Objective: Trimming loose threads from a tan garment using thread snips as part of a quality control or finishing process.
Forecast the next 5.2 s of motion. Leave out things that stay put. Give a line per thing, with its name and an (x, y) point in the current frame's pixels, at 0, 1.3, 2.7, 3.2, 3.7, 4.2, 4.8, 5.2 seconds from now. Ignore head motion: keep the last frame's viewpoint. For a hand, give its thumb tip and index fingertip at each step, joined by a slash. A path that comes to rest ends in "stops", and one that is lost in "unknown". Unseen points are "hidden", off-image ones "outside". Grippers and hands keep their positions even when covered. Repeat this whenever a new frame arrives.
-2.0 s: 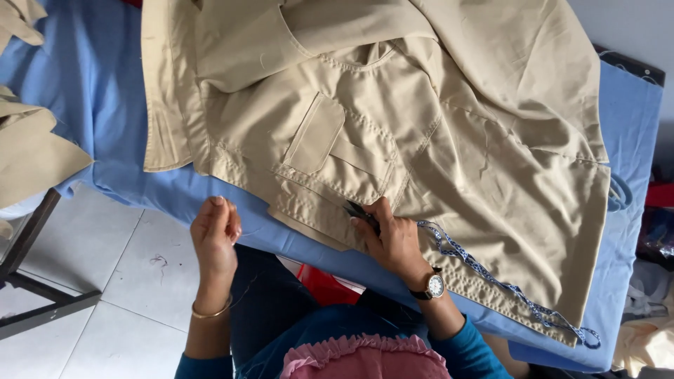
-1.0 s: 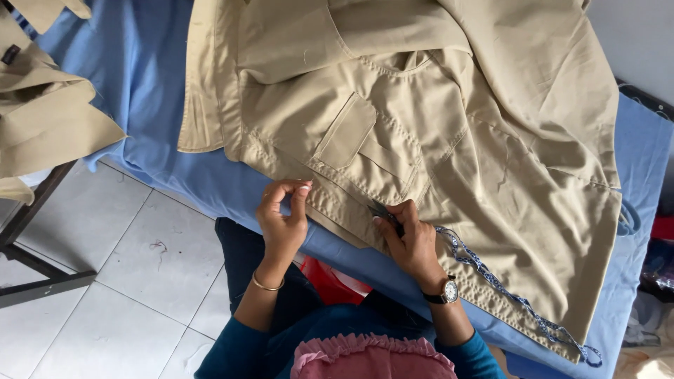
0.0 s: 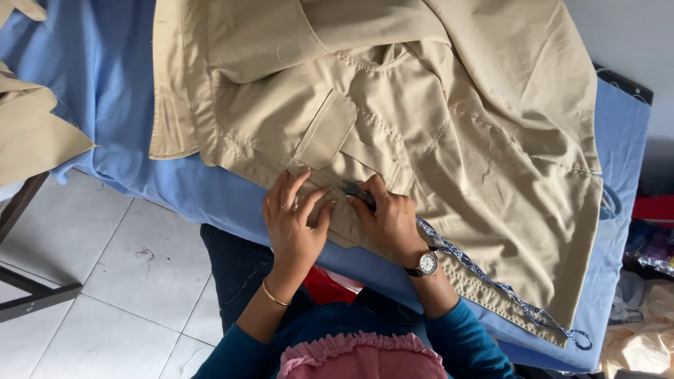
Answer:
black thread snips with blue lanyard: (358, 192) (384, 184) (366, 167) (318, 166) (320, 167) (316, 176) (313, 173) (310, 171)
left hand: (332, 202)/(327, 192) (339, 196)/(330, 179) (291, 157)/(289, 157) (288, 159)/(288, 162) (282, 162)/(285, 166) (287, 173)/(287, 178) stops
right hand: (350, 201)/(363, 189) (379, 190)/(385, 179) (352, 173)/(356, 157) (312, 174)/(323, 158) (312, 172)/(322, 164) (312, 184)/(325, 175) (312, 179)/(320, 175) (312, 178)/(321, 173)

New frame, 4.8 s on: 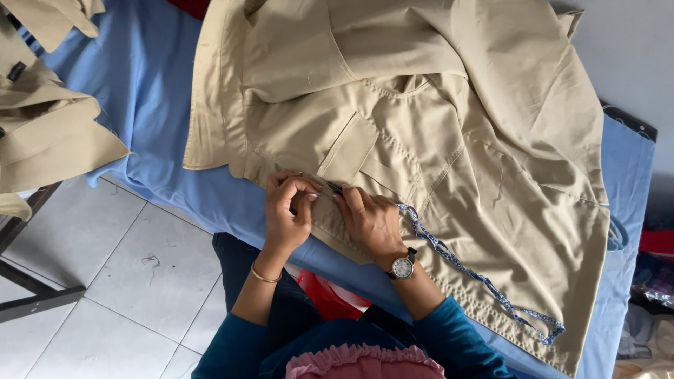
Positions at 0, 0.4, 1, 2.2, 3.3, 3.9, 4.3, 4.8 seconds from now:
black thread snips with blue lanyard: (337, 189) (335, 187) (327, 187) (307, 186) (359, 168) (284, 165) (280, 163) (289, 160)
left hand: (315, 189)/(314, 198) (311, 189)/(311, 198) (266, 180)/(271, 184) (253, 192)/(262, 205) (271, 151)/(267, 157) (260, 153)/(257, 157) (258, 153)/(256, 160) (240, 144)/(239, 151)
right hand: (335, 195)/(343, 191) (336, 193)/(344, 190) (327, 195)/(337, 192) (301, 191)/(310, 179) (362, 159)/(359, 161) (280, 172)/(293, 161) (279, 171)/(291, 162) (284, 167)/(296, 160)

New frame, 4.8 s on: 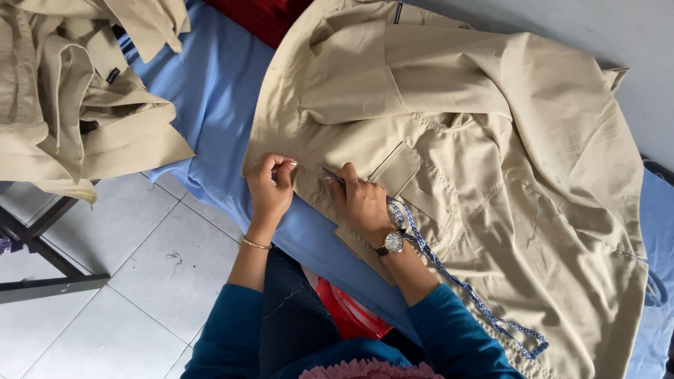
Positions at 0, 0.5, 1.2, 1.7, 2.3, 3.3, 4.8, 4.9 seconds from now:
black thread snips with blue lanyard: (335, 177) (357, 168) (399, 166) (398, 166) (395, 168) (384, 171) (313, 181) (315, 182)
left hand: (293, 157)/(290, 164) (247, 154)/(255, 161) (234, 206)/(223, 194) (301, 170)/(299, 170) (289, 170)/(290, 172) (283, 176)/(273, 182) (282, 179)/(261, 186) (283, 179)/(261, 187)
right hand: (330, 183)/(341, 177) (348, 168)/(356, 165) (412, 154)/(391, 154) (410, 154)/(389, 152) (408, 153)/(387, 154) (392, 159)/(384, 160) (307, 183)/(313, 177) (307, 184)/(314, 178)

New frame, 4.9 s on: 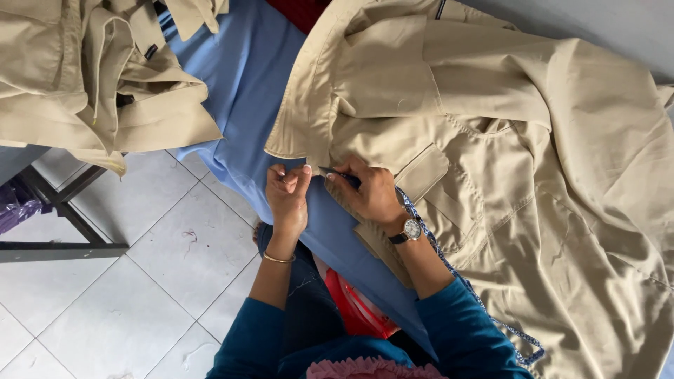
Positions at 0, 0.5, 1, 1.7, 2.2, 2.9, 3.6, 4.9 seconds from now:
black thread snips with blue lanyard: (340, 175) (341, 180) (341, 181) (341, 181) (342, 180) (342, 183) (342, 184) (362, 177)
right hand: (332, 176)/(339, 171) (333, 180)/(342, 173) (333, 183)/(343, 174) (333, 183)/(342, 175) (332, 183)/(341, 174) (333, 184)/(341, 176) (335, 187)/(343, 178) (348, 175)/(351, 169)

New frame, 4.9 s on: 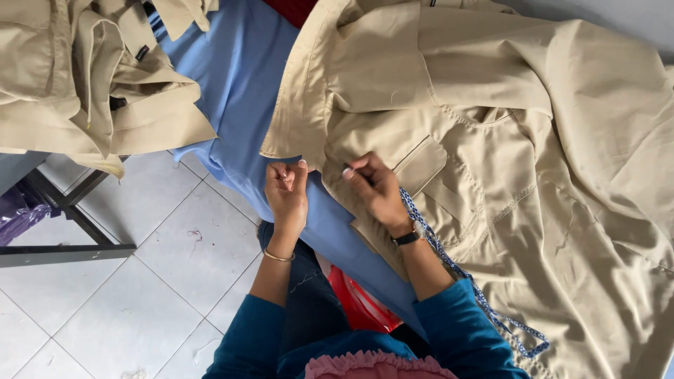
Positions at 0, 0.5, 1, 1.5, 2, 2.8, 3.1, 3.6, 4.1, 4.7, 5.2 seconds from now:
black thread snips with blue lanyard: (358, 173) (401, 152) (402, 152) (400, 153) (376, 163) (325, 166) (325, 166) (410, 142) (409, 156) (344, 165) (343, 164)
left hand: (303, 162)/(286, 176) (240, 167)/(239, 157) (294, 168)/(273, 155) (291, 165)/(275, 155) (314, 172)/(285, 154) (308, 175)/(277, 160) (307, 175)/(278, 160) (322, 172)/(288, 151) (316, 166)/(290, 146) stops
right hand: (343, 172)/(346, 166) (407, 140)/(394, 138) (410, 141)/(394, 136) (408, 141)/(394, 135) (375, 151)/(375, 150) (313, 170)/(317, 159) (312, 173)/(317, 160) (419, 130)/(410, 136) (413, 145)/(411, 148) (335, 170)/(349, 161) (332, 165)/(344, 159)

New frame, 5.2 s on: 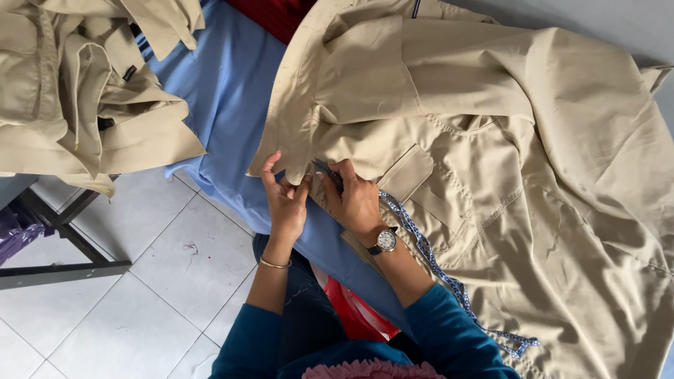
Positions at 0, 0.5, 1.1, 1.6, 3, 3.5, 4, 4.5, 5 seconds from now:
black thread snips with blue lanyard: (331, 175) (337, 175) (466, 196) (450, 196) (386, 216) (466, 195) (463, 195) stops
left hand: (309, 177)/(280, 155) (307, 175)/(279, 154) (327, 185)/(309, 157) (338, 188)/(320, 163) (333, 190)/(319, 172) (352, 193)/(312, 166) (397, 205)/(390, 167) (368, 174)/(362, 171) (388, 292)/(369, 307)
right hand: (321, 176)/(332, 170) (328, 173)/(337, 170) (474, 187)/(462, 188) (451, 187)/(447, 191) (372, 217)/(373, 207) (480, 180)/(456, 180) (476, 181)/(455, 179) (472, 180)/(453, 180) (470, 183)/(453, 182)

